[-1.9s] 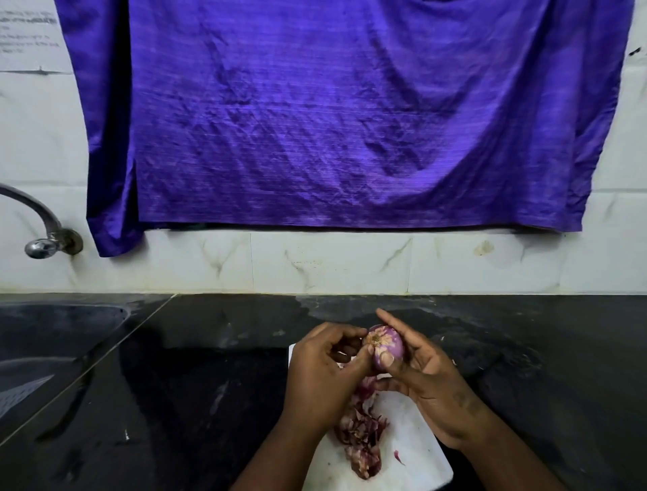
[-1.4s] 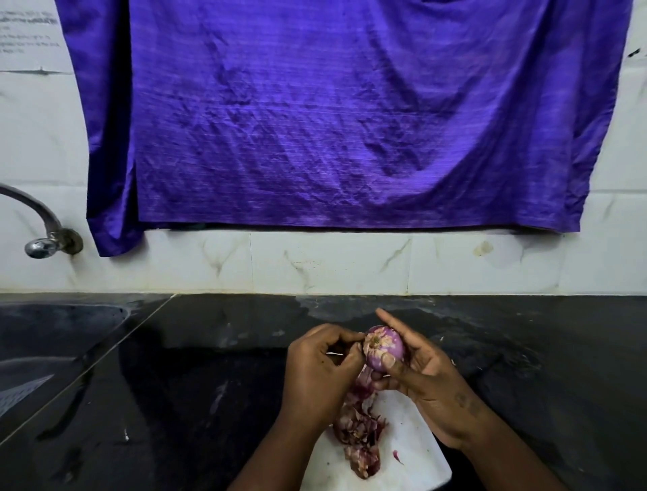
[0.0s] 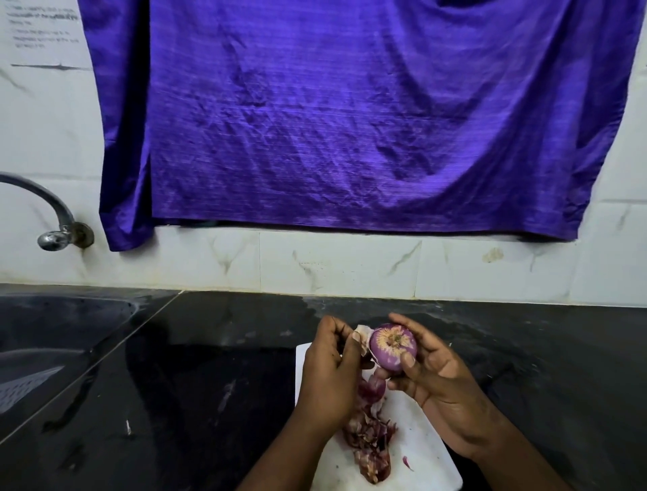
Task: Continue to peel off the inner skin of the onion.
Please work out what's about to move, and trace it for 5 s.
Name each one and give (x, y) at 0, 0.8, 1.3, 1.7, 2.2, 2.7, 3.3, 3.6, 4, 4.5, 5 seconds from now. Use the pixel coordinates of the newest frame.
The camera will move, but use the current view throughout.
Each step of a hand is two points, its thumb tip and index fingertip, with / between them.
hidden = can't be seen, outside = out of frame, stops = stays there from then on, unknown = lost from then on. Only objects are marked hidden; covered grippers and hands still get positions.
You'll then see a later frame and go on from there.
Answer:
small red onion: (392, 346) (400, 351) (401, 355) (412, 344) (426, 340) (403, 345) stops
left hand: (355, 331)/(354, 343) (403, 366)/(391, 339) (408, 369)/(390, 354) (414, 376)/(393, 372) (417, 377)/(388, 352) (393, 353)/(383, 337) (397, 350)/(382, 347) (406, 365)/(383, 343) (406, 367)/(384, 349) (404, 364)/(383, 352) (397, 358)/(380, 352)
right hand: (396, 363)/(388, 322) (421, 347)/(393, 341) (415, 342)/(391, 345) (427, 326)/(395, 341) (450, 320)/(405, 342) (426, 328)/(382, 343) (417, 331)/(384, 347) (419, 328)/(386, 348) (420, 329)/(385, 348) (416, 331)/(385, 349) (416, 335)/(385, 348)

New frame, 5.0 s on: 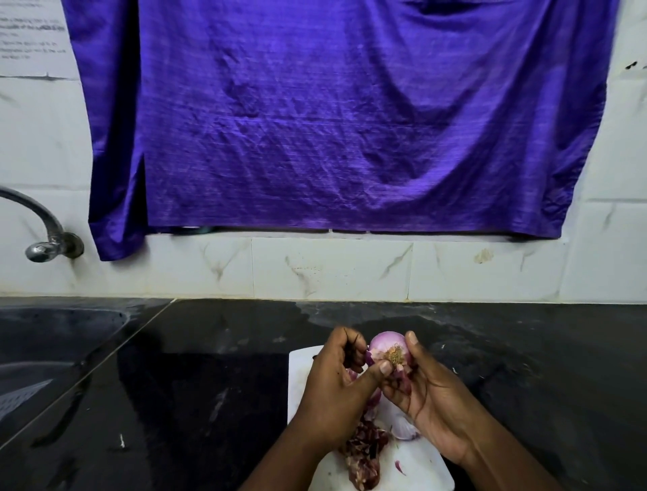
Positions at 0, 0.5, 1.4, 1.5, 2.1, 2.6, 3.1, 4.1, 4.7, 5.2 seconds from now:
small red onion: (389, 351) (390, 348) (393, 349) (389, 350) (389, 357) (387, 364) (393, 351) (393, 357) (386, 362) (390, 358)
left hand: (387, 362)/(370, 356) (375, 352)/(371, 352) (405, 380)/(370, 343) (400, 378)/(376, 332) (374, 359)/(377, 354) (365, 358)/(372, 360) (366, 363)/(370, 373) (379, 367)/(381, 359) (365, 361)/(359, 367) (363, 357)/(348, 374)
right hand: (405, 338)/(375, 353) (395, 346)/(393, 348) (402, 347)/(399, 354) (397, 349)/(396, 355) (396, 352)/(397, 358) (387, 359)/(402, 364) (383, 361)/(388, 337) (388, 354)/(389, 347) (384, 359)/(377, 351) (392, 352)/(379, 347)

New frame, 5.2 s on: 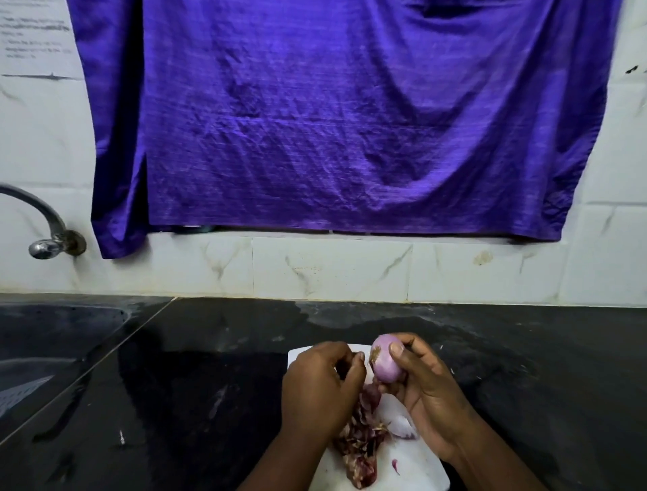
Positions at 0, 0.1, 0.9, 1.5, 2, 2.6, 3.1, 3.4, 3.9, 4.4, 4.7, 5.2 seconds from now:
small red onion: (387, 357) (387, 355) (381, 354) (395, 344) (395, 350) (406, 382) (393, 375) (391, 379) (395, 384) (404, 381) stops
left hand: (360, 356)/(346, 372) (370, 358)/(365, 356) (364, 357)/(367, 351) (337, 345)/(343, 344) (368, 355)/(380, 341) (335, 345)/(330, 362) (364, 372)/(392, 362) (399, 384)/(400, 358) (384, 368)/(389, 367) (369, 386)/(376, 373) (370, 384)/(370, 379) (377, 376)/(370, 388)
right hand: (389, 351)/(377, 347) (389, 352)/(378, 343) (369, 376)/(380, 338) (396, 355)/(392, 325) (406, 342)/(390, 341) (404, 379)/(395, 362) (376, 415)/(396, 344) (384, 409)/(393, 336) (368, 413)/(380, 356) (380, 409)/(388, 373) (382, 412)/(397, 380) (384, 420)/(401, 373)

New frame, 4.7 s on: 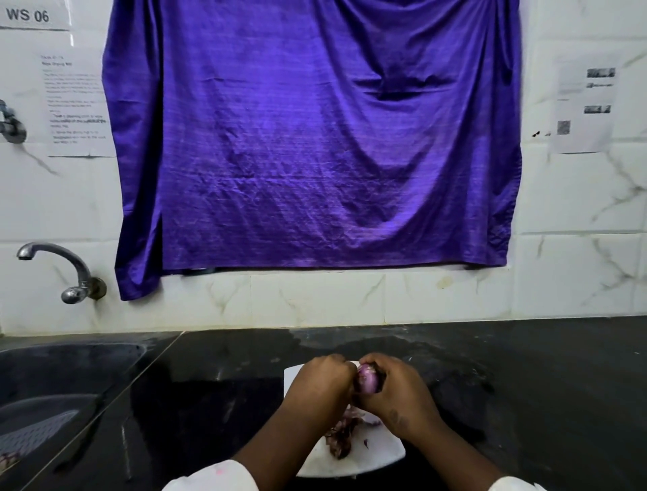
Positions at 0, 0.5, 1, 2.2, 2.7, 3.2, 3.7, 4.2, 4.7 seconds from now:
left hand: (343, 380)/(344, 378) (347, 373)/(343, 383) (351, 372)/(353, 370) (348, 377)/(353, 380) (343, 373)/(350, 377) (336, 380)/(335, 390) (358, 368)/(361, 358) (337, 366)/(343, 375) (361, 368)/(364, 359)
right hand: (351, 399)/(362, 376) (352, 403)/(364, 370) (351, 395)/(363, 358) (366, 357)/(350, 382) (347, 396)/(355, 357) (372, 359)/(360, 364) (377, 354)/(350, 375) (375, 359)/(349, 383) (373, 358)/(344, 380)

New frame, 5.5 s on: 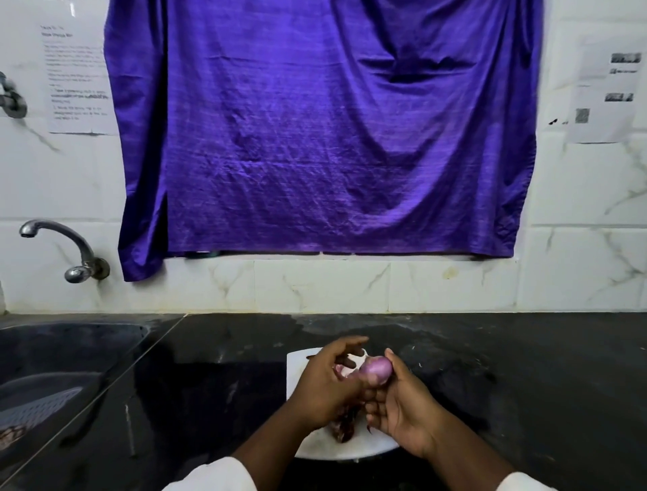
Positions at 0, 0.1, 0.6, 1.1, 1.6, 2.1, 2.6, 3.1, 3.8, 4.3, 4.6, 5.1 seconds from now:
small red onion: (376, 370) (375, 371) (369, 367) (375, 371) (372, 370) (372, 373) (371, 376) (372, 372) (377, 373) (376, 378) (374, 383) (376, 363)
left hand: (373, 375)/(369, 347) (375, 392)/(374, 351) (368, 368)/(366, 349) (360, 362)/(366, 357) (362, 371)/(364, 359) (361, 374)/(364, 360) (361, 382)/(362, 367) (362, 375)/(361, 363) (360, 376)/(355, 373) (365, 387)/(363, 371) (361, 387)/(355, 381) (356, 373)/(357, 366)
right hand: (383, 349)/(351, 383) (385, 349)/(351, 387) (373, 351)/(358, 361) (383, 356)/(362, 366) (382, 356)/(365, 360) (377, 357)/(366, 365) (370, 365)/(364, 366) (369, 374)/(368, 357) (378, 374)/(375, 356) (375, 382)/(371, 360) (371, 389)/(366, 365) (380, 365)/(373, 345)

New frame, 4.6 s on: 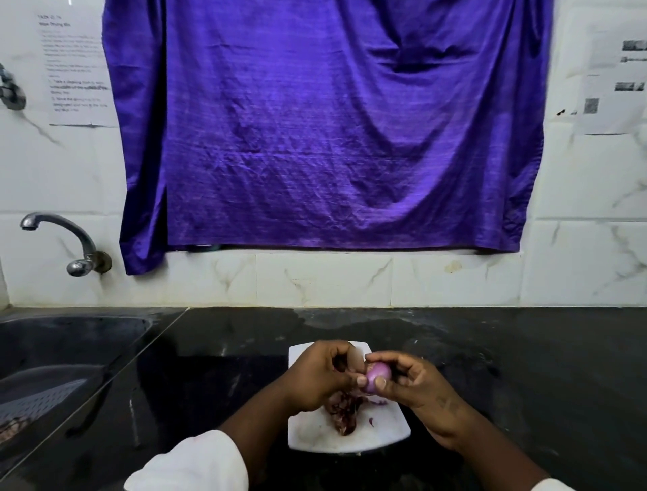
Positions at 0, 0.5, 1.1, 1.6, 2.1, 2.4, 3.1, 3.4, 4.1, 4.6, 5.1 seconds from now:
small red onion: (377, 377) (379, 357) (366, 356) (365, 358) (366, 355) (366, 356) (367, 355) (367, 352) (371, 318) (374, 319) (378, 319)
left hand: (364, 381)/(358, 374) (358, 366)/(359, 360) (362, 364)/(357, 348) (362, 364)/(355, 356) (364, 362)/(360, 347) (363, 366)/(355, 356) (363, 362)/(357, 349) (361, 359)/(355, 349) (369, 329)/(359, 316) (367, 325)/(357, 316) (367, 330)/(358, 326)
right hand: (374, 383)/(369, 359) (382, 359)/(376, 339) (371, 354)/(362, 338) (369, 351)/(362, 342) (368, 354)/(365, 341) (367, 359)/(366, 343) (366, 360)/(367, 342) (364, 357)/(367, 338) (367, 319)/(369, 308) (369, 320)/(370, 306) (381, 310)/(378, 305)

